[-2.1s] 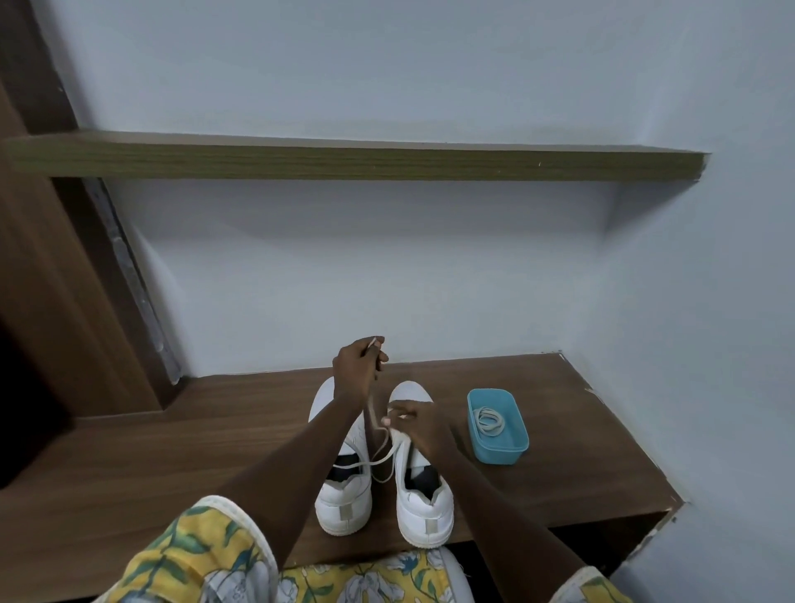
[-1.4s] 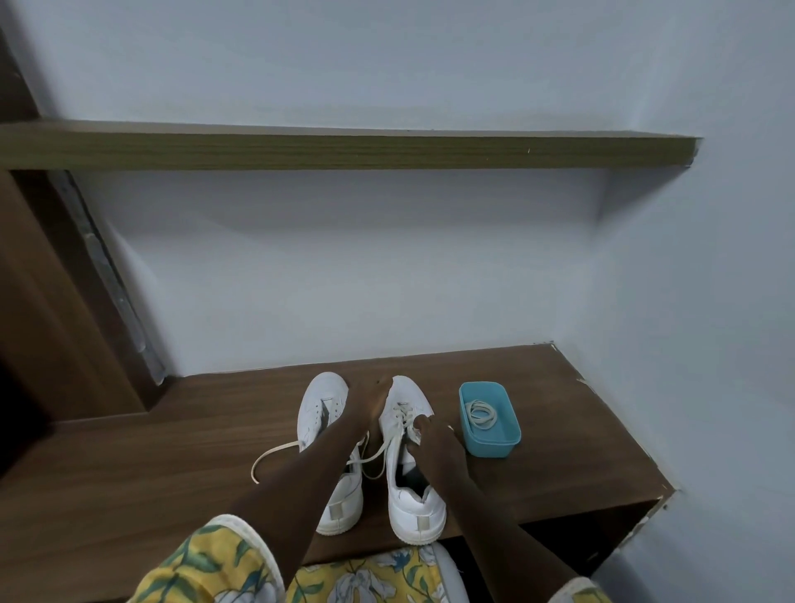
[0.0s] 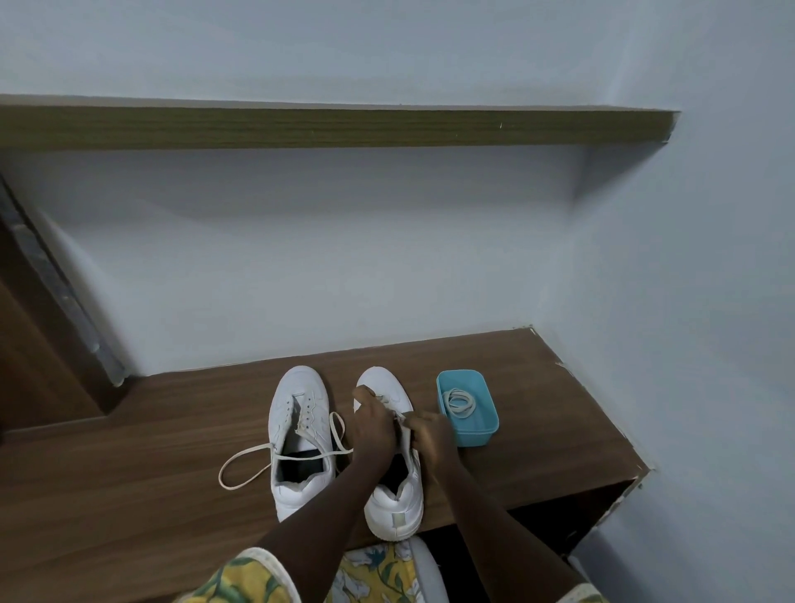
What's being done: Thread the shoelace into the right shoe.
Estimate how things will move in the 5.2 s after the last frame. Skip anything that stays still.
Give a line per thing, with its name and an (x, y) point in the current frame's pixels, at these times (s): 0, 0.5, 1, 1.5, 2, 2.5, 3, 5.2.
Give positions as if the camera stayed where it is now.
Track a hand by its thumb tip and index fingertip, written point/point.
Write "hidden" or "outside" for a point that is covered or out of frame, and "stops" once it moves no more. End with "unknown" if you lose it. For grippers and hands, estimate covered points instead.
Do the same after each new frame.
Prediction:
white shoelace: (335, 450) (337, 450) (384, 414) stops
left hand: (376, 412)/(368, 401) (380, 412)/(380, 407) (367, 403)/(367, 422) (371, 402)/(374, 406) (361, 415)/(368, 409) (357, 397)/(363, 397) (373, 400)/(368, 401) (354, 417)/(346, 420)
right hand: (404, 423)/(397, 430) (398, 417)/(397, 422) (454, 395)/(446, 390) (456, 371)/(449, 377) (430, 414)/(418, 418) (456, 403)/(457, 390) (413, 425)/(400, 420) unknown

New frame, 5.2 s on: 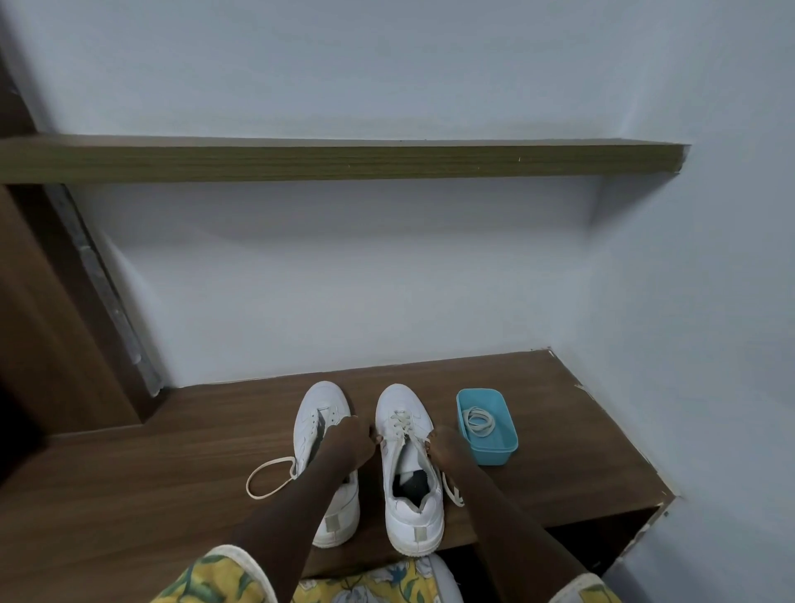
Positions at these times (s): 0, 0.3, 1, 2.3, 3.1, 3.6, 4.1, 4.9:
white shoelace: (402, 431) (401, 431) (377, 414) (404, 431) (402, 422) (399, 423) (398, 421) (408, 436)
left hand: (376, 431)/(368, 435) (372, 428)/(368, 431) (366, 392)/(372, 385) (369, 431)/(370, 428) (405, 391)/(402, 394) (388, 407)/(392, 418) (337, 430)/(338, 426) (400, 409)/(405, 424)

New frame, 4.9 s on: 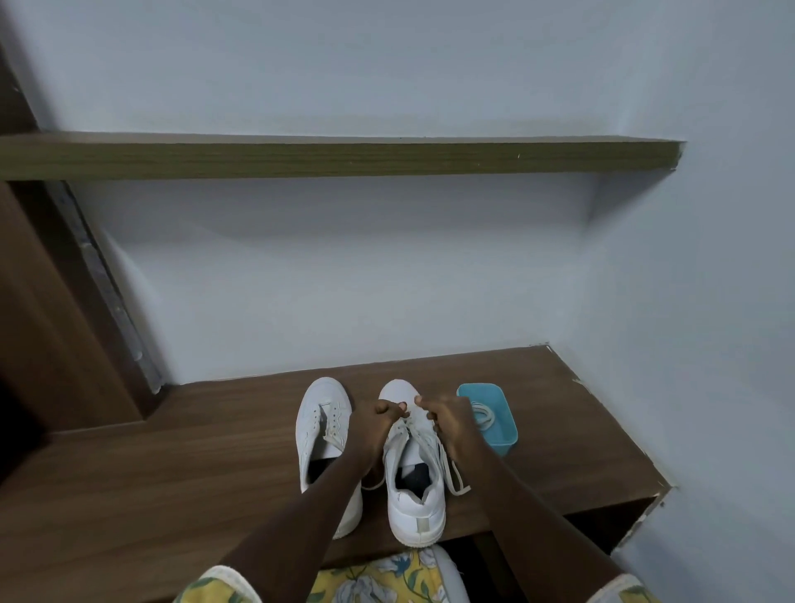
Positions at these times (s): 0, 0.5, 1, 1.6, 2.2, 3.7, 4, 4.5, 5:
white shoelace: (410, 429) (407, 430) (414, 431) (419, 433) (420, 436) (429, 430) (421, 433) (429, 433) (429, 437)
left hand: (402, 403)/(407, 417) (397, 419)/(399, 437) (410, 431)/(400, 445) (412, 431)/(414, 452) (413, 432)/(417, 450) (382, 413)/(392, 417) (391, 405)/(398, 408) (394, 410)/(398, 413) (390, 414)/(398, 415)
right hand: (414, 404)/(414, 407) (419, 426)/(418, 426) (429, 436)/(433, 430) (433, 440)/(431, 433) (430, 442)/(429, 434) (515, 380)/(508, 389) (431, 434)/(426, 436) (480, 424)/(483, 420) (447, 427)/(442, 428)

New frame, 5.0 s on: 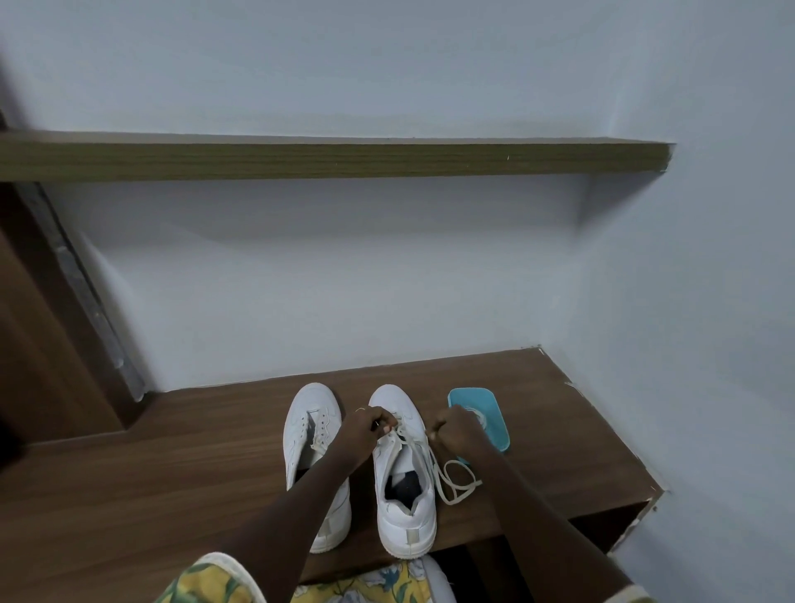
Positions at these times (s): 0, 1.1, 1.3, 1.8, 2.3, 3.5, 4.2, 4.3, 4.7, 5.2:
white shoelace: (420, 445) (417, 448) (418, 449) (417, 452) (415, 450) (435, 462) (437, 451) (435, 446) (440, 439) (452, 440)
left hand: (380, 422)/(389, 422) (398, 439)/(396, 438) (404, 441)/(399, 432) (410, 454)/(401, 421) (403, 438)/(407, 423) (401, 429)/(407, 436) (443, 385)/(433, 401) (443, 401)/(426, 413) (440, 445)/(429, 445) (429, 458)/(400, 411)
right hand: (438, 434)/(433, 436) (425, 444)/(417, 443) (428, 450)/(416, 448) (434, 435)/(431, 443) (423, 438)/(425, 443) (459, 357)/(459, 358) (430, 365)/(438, 364) (435, 357)/(441, 357) (459, 313)/(469, 310) (476, 269)/(478, 267)

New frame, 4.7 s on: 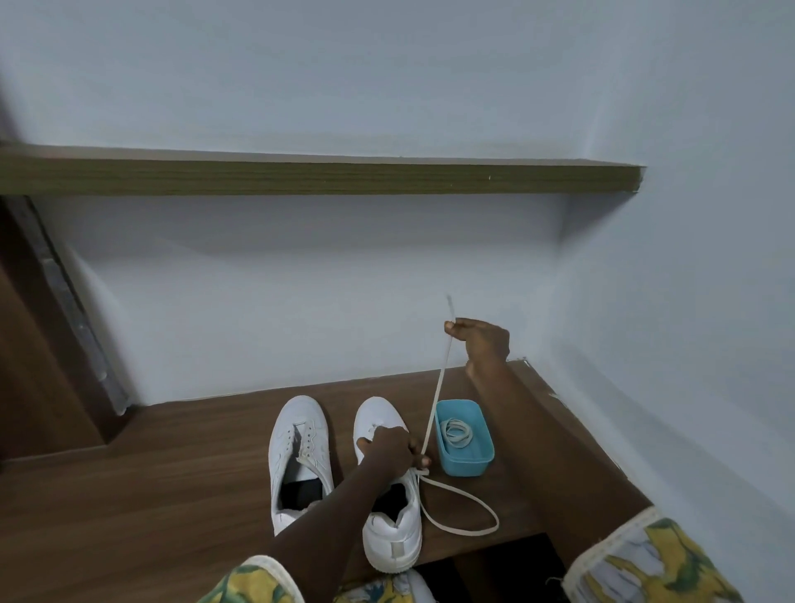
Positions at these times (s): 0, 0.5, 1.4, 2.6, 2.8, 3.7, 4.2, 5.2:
white shoelace: (425, 450) (436, 451) (441, 485) (398, 462) (393, 457) (380, 455) (381, 455) (368, 457)
left hand: (425, 457)/(415, 457) (414, 469)/(385, 423) (364, 462)/(361, 477) (350, 464)/(359, 463) (327, 452)/(338, 447) (313, 435)/(320, 434) (324, 425)/(321, 412) (268, 431)/(266, 431)
right hand: (443, 326)/(453, 322) (459, 283)/(461, 281) (388, 449)/(385, 445) (388, 459)/(380, 443) (395, 457)/(392, 441) (408, 455)/(410, 446) (414, 464)/(409, 464) (392, 465)/(404, 471)

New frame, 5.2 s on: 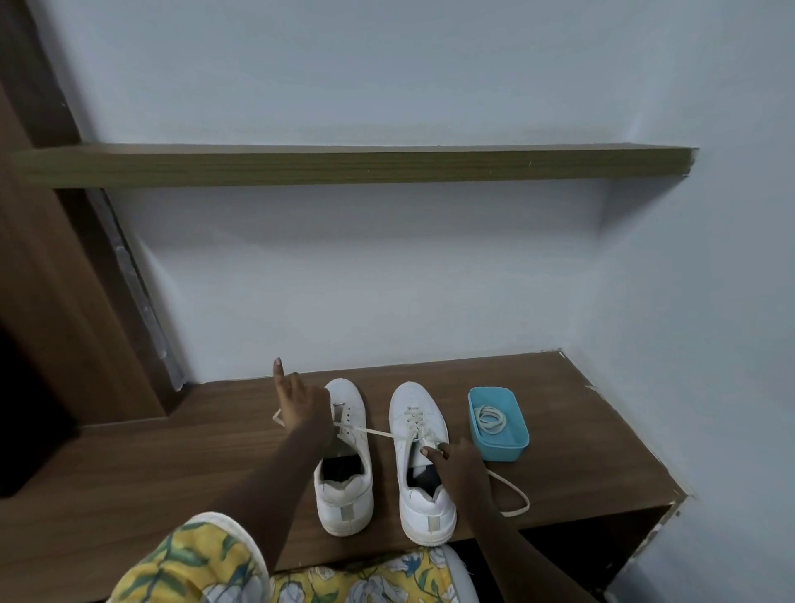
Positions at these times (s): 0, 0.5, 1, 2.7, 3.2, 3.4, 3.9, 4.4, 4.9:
white shoelace: (405, 436) (416, 437) (412, 438) (421, 436) (420, 433) (418, 429) (425, 389) (421, 316) (417, 311)
left hand: (313, 407)/(310, 408) (403, 437)/(397, 436) (363, 435)/(368, 440) (385, 445)/(394, 438) (399, 429)/(403, 443) (380, 413)/(393, 424) (386, 299)/(400, 297) (408, 184)/(423, 185) (405, 157)/(414, 158)
right hand: (428, 445)/(439, 452) (426, 444)/(438, 449) (425, 442)/(437, 445) (447, 429)/(444, 442) (435, 429)/(432, 431) (438, 415)/(435, 416) (426, 307)/(431, 300) (422, 188)/(421, 182) (422, 172)/(418, 168)

